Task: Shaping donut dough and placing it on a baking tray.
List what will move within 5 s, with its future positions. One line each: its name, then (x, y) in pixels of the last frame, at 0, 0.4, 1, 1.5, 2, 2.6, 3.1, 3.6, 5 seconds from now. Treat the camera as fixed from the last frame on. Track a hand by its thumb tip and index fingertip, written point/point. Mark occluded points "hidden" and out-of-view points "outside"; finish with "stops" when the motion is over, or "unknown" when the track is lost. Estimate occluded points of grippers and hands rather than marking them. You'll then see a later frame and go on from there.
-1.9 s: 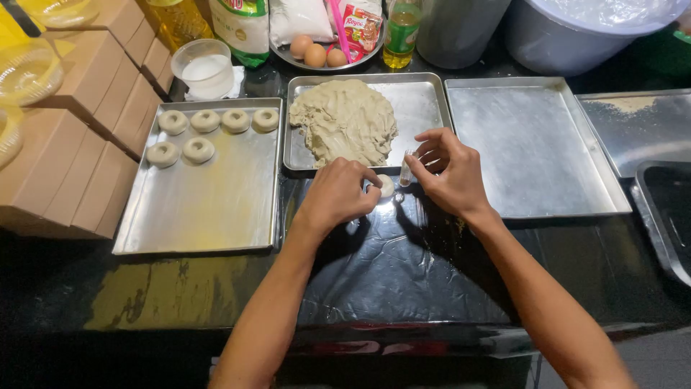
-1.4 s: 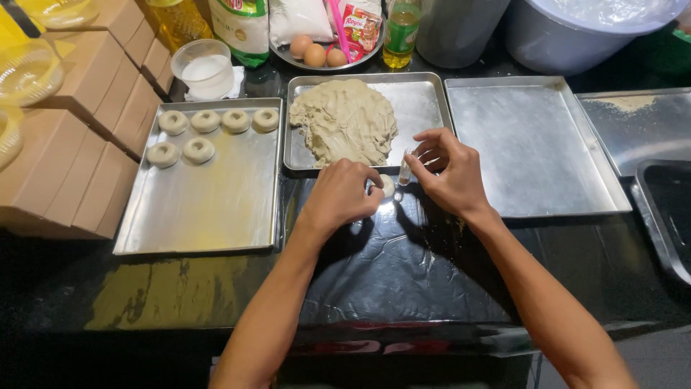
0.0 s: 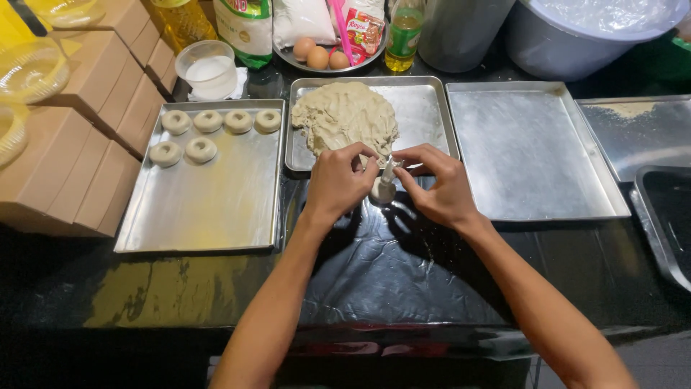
small clear tube hole cutter: (389, 171) (386, 177) (384, 181) (385, 183) (386, 184) (385, 186) (386, 181) (392, 182) (390, 184)
left hand: (374, 160)/(374, 158) (393, 170)/(385, 164) (386, 170)/(382, 173) (386, 173)/(387, 177) (389, 172)/(388, 182) (388, 177)/(386, 181) (373, 178)/(373, 167) (380, 209)/(364, 180) (383, 215)/(382, 181)
right hand: (397, 172)/(394, 154) (396, 179)/(391, 161) (393, 177)/(389, 167) (395, 179)/(390, 169) (395, 179)/(391, 172) (391, 183)/(392, 173) (399, 192)/(377, 169) (385, 188)/(397, 175) (395, 194)/(381, 168)

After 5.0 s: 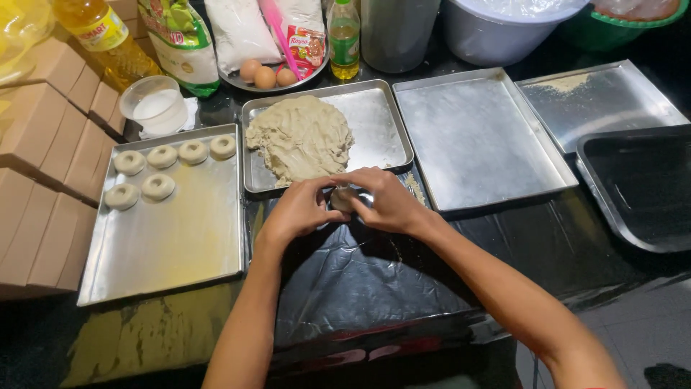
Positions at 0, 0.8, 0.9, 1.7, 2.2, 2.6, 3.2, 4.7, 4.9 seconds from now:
right hand: (351, 200)/(333, 178) (349, 200)/(335, 180) (347, 199)/(339, 182) (343, 200)/(336, 183) (344, 200)/(333, 182) (336, 200)/(347, 184) (345, 199)/(332, 181) (345, 197)/(331, 181) (340, 198)/(342, 182)

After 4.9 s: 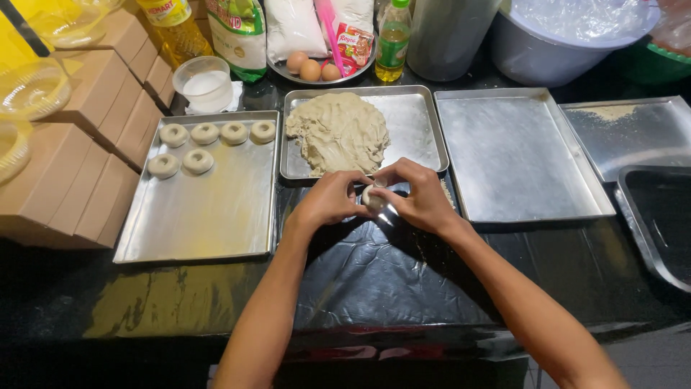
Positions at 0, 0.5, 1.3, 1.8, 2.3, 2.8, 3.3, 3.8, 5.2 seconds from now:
small round piece of donut dough: (374, 199) (374, 198) (375, 195) (375, 197) (373, 197) (379, 181) (371, 178) stops
small clear tube hole cutter: (378, 189) (379, 190) (399, 183) (399, 204) hidden hidden hidden hidden hidden
left hand: (370, 219)/(371, 187) (371, 218)/(367, 190) (372, 220)/(371, 191) (361, 220)/(364, 188) (351, 193)/(350, 192) (357, 154)/(356, 197) (349, 144)/(382, 166) (356, 147)/(388, 174) (364, 153)/(388, 173)
right hand: (374, 194)/(378, 178) (384, 196)/(369, 177) (398, 173)/(399, 162) (393, 189)/(401, 181) (369, 217)/(381, 200) (376, 186)/(385, 183) (369, 205)/(375, 181) (370, 203)/(381, 194) (376, 200)/(377, 186)

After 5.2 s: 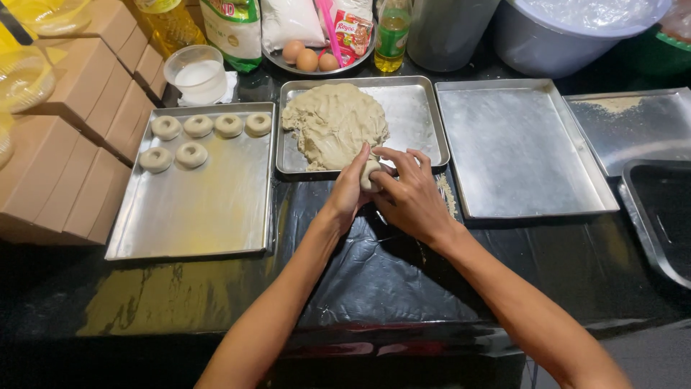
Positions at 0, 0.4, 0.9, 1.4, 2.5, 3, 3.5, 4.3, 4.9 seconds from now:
left hand: (363, 146)/(388, 167) (360, 144)/(386, 155) (363, 146)/(388, 163) (365, 146)/(386, 160) (363, 147)/(386, 164) (361, 144)/(387, 164) (361, 144)/(390, 166) (349, 139)/(388, 161) (349, 140)/(381, 156)
right hand: (375, 195)/(377, 181) (376, 196)/(379, 181) (373, 197)/(374, 180) (374, 195)/(376, 178) (383, 172)/(383, 153) (392, 163)/(385, 152) (386, 169)/(384, 155) (376, 195)/(376, 179) (368, 199)/(373, 185)

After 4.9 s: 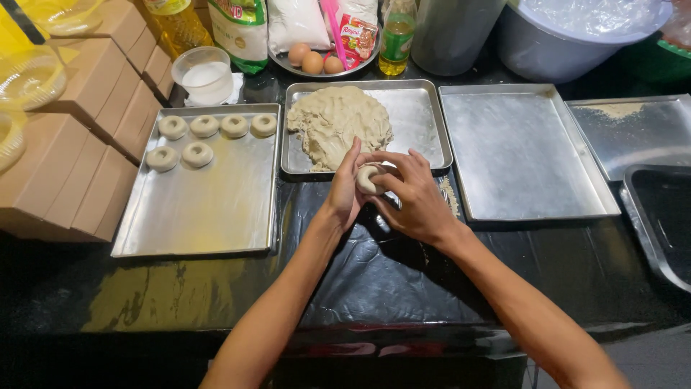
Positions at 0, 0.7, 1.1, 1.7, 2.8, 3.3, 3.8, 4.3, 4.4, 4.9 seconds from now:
small round piece of donut dough: (369, 179) (371, 176) (372, 176) (370, 176) (370, 178) (390, 168) (391, 167) (388, 171) stops
left hand: (352, 141)/(384, 158) (355, 140)/(390, 164) (359, 142)/(389, 158) (360, 145)/(384, 159) (360, 145)/(383, 157) (378, 159)/(374, 151) (378, 155)/(375, 147) (378, 155)/(377, 151) (378, 155)/(374, 148) (369, 150)/(375, 155)
right hand: (371, 200)/(376, 186) (375, 199)/(379, 180) (367, 198)/(376, 181) (368, 198)/(375, 179) (378, 184)/(378, 167) (396, 165)/(394, 158) (396, 166)/(394, 158) (393, 170)/(390, 160) stops

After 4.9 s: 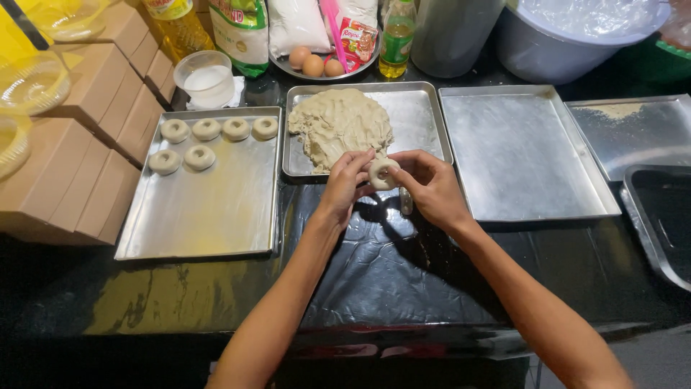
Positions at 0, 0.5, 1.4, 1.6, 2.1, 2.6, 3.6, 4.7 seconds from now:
left hand: (368, 151)/(374, 156) (366, 147)/(396, 164) (366, 147)/(394, 155) (362, 144)/(390, 159) (364, 145)/(392, 164) (363, 146)/(390, 160) (365, 149)/(377, 145) (382, 165)/(376, 143)
right hand: (392, 172)/(388, 160) (395, 167)/(394, 158) (393, 167)/(392, 155) (390, 180)/(389, 160) (384, 199)/(382, 182) (384, 204)/(383, 188) (381, 179)/(384, 162) (398, 162)/(392, 153)

